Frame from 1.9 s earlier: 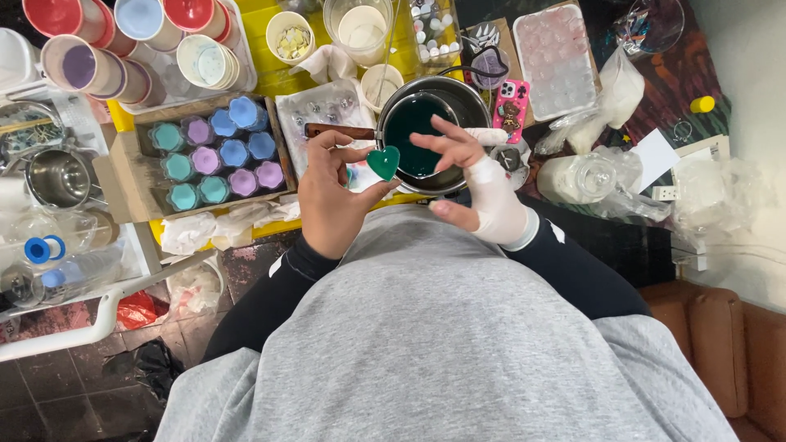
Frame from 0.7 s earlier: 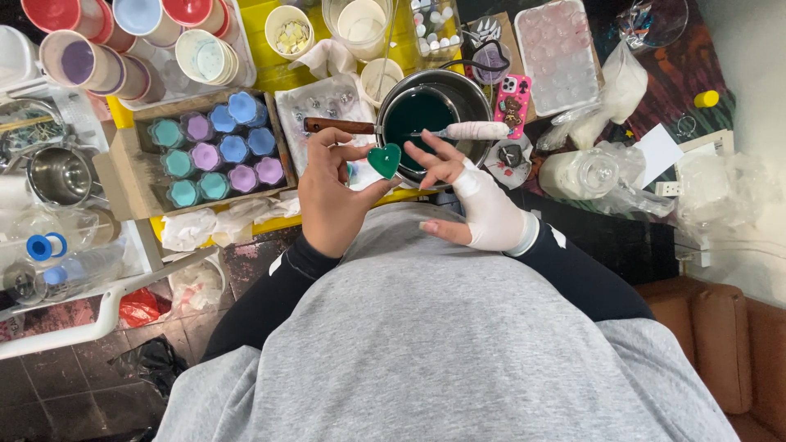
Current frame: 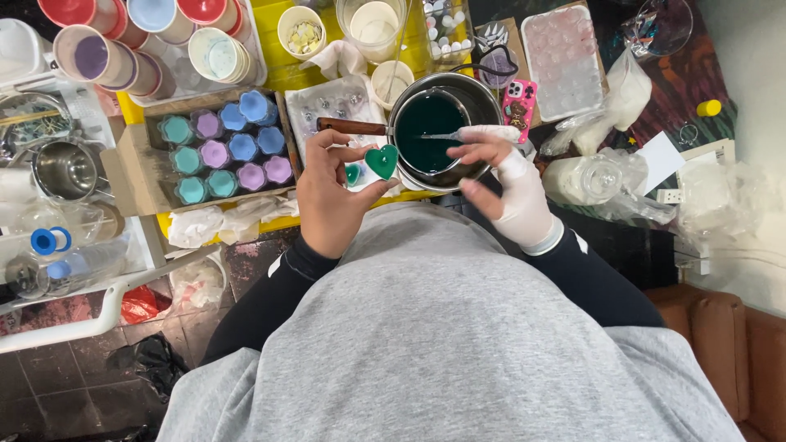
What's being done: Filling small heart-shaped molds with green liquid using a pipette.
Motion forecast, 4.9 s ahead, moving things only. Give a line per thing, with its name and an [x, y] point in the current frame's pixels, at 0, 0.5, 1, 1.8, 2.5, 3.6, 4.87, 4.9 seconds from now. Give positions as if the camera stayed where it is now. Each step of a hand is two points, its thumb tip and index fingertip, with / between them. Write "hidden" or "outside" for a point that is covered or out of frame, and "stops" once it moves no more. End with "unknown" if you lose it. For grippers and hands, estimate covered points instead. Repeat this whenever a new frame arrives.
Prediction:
green-filled heart mold: [382, 161] [390, 158] [392, 160] [375, 168] [372, 169] [379, 170] [405, 169] [405, 169]
left hand: [396, 180]/[345, 140] [402, 177]/[352, 135] [402, 178]/[355, 136] [387, 187]/[338, 149] [385, 188]/[338, 147] [390, 191]/[345, 151] [405, 184]/[374, 143] [406, 185]/[376, 142]
right hand: [463, 183]/[465, 162] [458, 204]/[463, 154] [509, 166]/[509, 164] [370, 195]/[392, 142] [370, 212]/[372, 169] [383, 196]/[392, 146] [395, 182]/[405, 150] [397, 181]/[407, 149]

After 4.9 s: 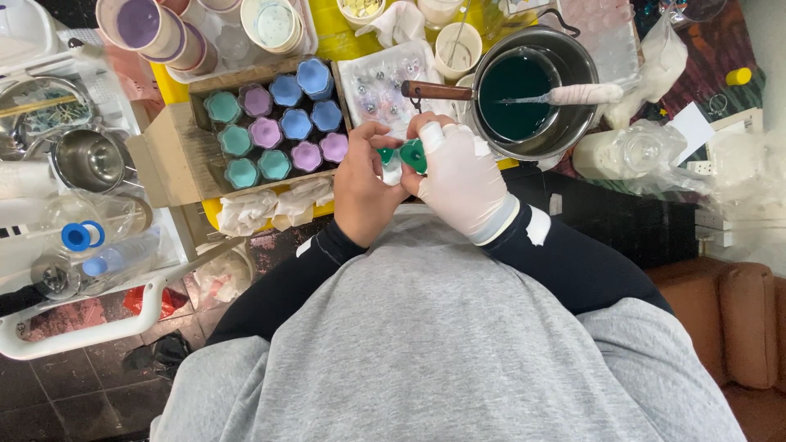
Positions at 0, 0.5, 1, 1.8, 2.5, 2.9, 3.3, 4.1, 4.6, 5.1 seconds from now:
green-filled heart mold: [413, 155] [442, 159] [439, 163] [416, 170] [421, 183] [427, 183] [419, 177] [405, 130] [398, 124] [398, 128]
left hand: [414, 171]/[382, 127] [392, 136]/[393, 110] [420, 103]/[417, 101] [367, 143]/[352, 97] [405, 138]/[405, 110] [391, 124]/[395, 126] [382, 128]/[393, 123] [367, 184]/[373, 162] stops
right hand: [404, 168]/[414, 133] [433, 170]/[445, 137] [436, 175]/[449, 148] [410, 181]/[422, 156] [416, 184]/[427, 162] [417, 185]/[429, 162] [414, 178]/[426, 154] [401, 137]/[415, 128] [402, 130]/[408, 103] [403, 135]/[408, 109]

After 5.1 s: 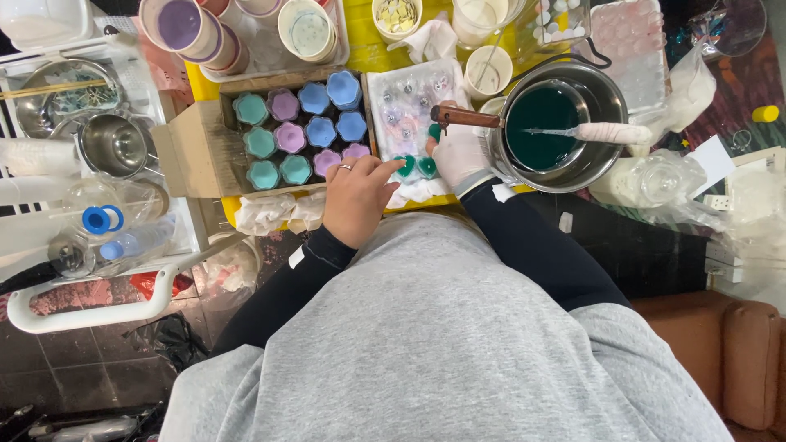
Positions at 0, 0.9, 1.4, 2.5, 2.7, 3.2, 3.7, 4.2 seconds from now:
green-filled heart mold: [435, 131] [435, 145] [433, 179] stops
clear heart mold: hidden hidden [379, 156] [377, 163] [377, 165] [372, 164] [346, 171] [351, 186]
pipette-like tool with wrapped handle: [587, 131] [587, 131] [587, 131] [556, 182] [555, 187] [551, 171] [549, 164] [548, 153]
left hand: [395, 187]/[401, 164] [390, 183]/[395, 159] [402, 153]/[392, 125] [402, 156]/[381, 125] [402, 154]/[383, 127] [396, 154]/[373, 126] [361, 177]/[336, 145] [382, 189]/[348, 157]
right hand: [430, 139]/[438, 115] [428, 160]/[453, 165] [471, 226]/[474, 211] [561, 176]/[587, 150] [558, 182]/[577, 160] [540, 180]/[547, 147] [549, 148]/[561, 137] [563, 134]/[568, 125]

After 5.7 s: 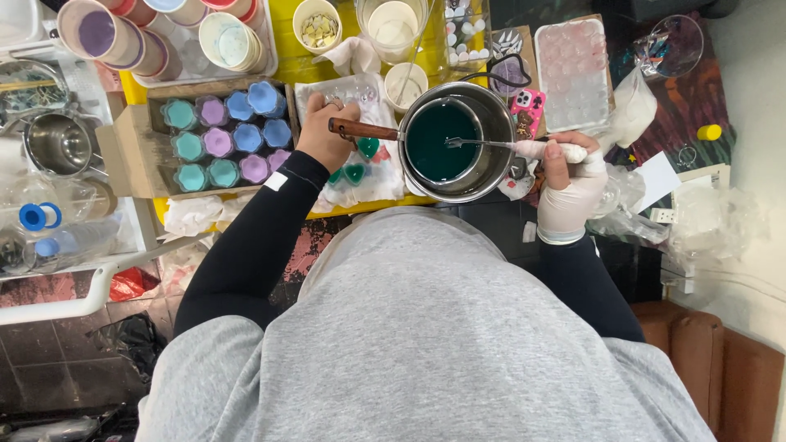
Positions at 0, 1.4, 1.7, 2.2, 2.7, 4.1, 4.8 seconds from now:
green-filled heart mold: [367, 147] [374, 159] [377, 164] [378, 182] stops
clear heart mold: hidden hidden hidden hidden [328, 195] [298, 182] [354, 185]
pipette-like tool with wrapped handle: [521, 147] [514, 152] [513, 153] [512, 153] [509, 141] [504, 151] [507, 150]
left hand: [353, 131]/[350, 127] [361, 145]/[364, 151] [370, 149]/[368, 156] [366, 142]/[380, 142] [340, 210]/[333, 178] [319, 204]/[282, 151] [364, 204]/[342, 171]
right hand: [553, 144]/[556, 139] [545, 151]/[546, 142] [543, 153]/[546, 145] [543, 155]/[547, 146] [535, 131]/[537, 130] [531, 151]/[537, 144] [538, 147]/[542, 141]

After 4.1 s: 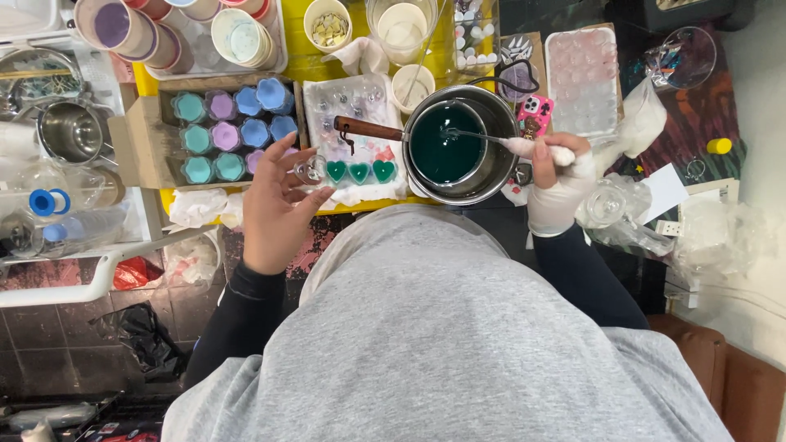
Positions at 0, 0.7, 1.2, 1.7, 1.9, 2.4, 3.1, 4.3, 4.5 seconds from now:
clear heart mold: [309, 168] [364, 173] [399, 169] [419, 159] [430, 156] [445, 157] [433, 157] [450, 150] [460, 153]
pipette-like tool with wrapped handle: [513, 145] [516, 145] [507, 143] [527, 143] [536, 147] [533, 165] [556, 162] [550, 147] [551, 152]
left hand: [329, 190]/[294, 136] [374, 192]/[353, 158] [408, 187]/[392, 153] [427, 178]/[410, 147] [439, 177]/[420, 148] [454, 176]/[432, 148] [445, 175]/[421, 149] [454, 171]/[447, 138] [464, 172]/[455, 142]
right hand: [541, 145]/[547, 138] [547, 142]/[552, 137] [545, 134]/[543, 133] [573, 135]/[574, 135] [584, 136]/[586, 138] [568, 164]/[577, 162] [595, 171]/[607, 163] [595, 136]/[600, 137] [598, 142]/[604, 143]

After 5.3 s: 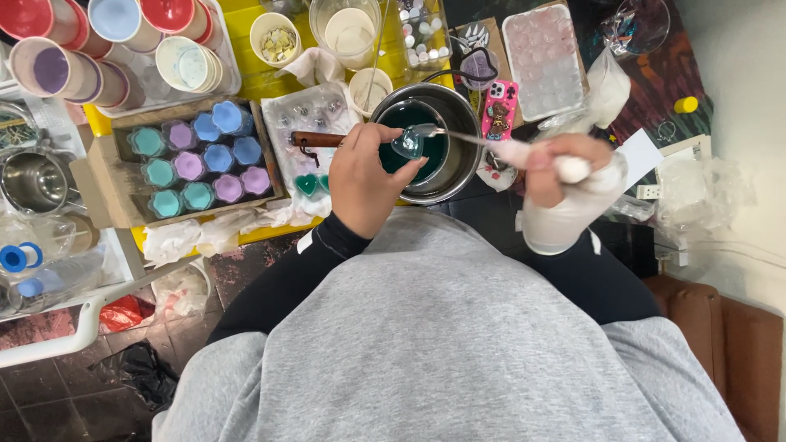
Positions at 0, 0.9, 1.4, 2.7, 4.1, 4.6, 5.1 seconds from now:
clear heart mold: [409, 144] [376, 161] [401, 150] [380, 154] [399, 149] [390, 151] [384, 156]
pipette-like tool with wrapped handle: [504, 150] [470, 135] [491, 130] [463, 134] [465, 172] [506, 130] [463, 130]
left hand: [419, 160]/[394, 137] [387, 177]/[366, 149] [411, 167]/[390, 142] [393, 170]/[360, 136] [412, 168]/[380, 124] [406, 170]/[368, 123] [396, 174]/[363, 126]
right hand: [541, 153]/[550, 151] [503, 119]/[505, 119] [533, 112]/[535, 118] [489, 125]/[493, 121] [483, 183]/[496, 184] [543, 127]/[549, 121] [492, 117]/[494, 114]

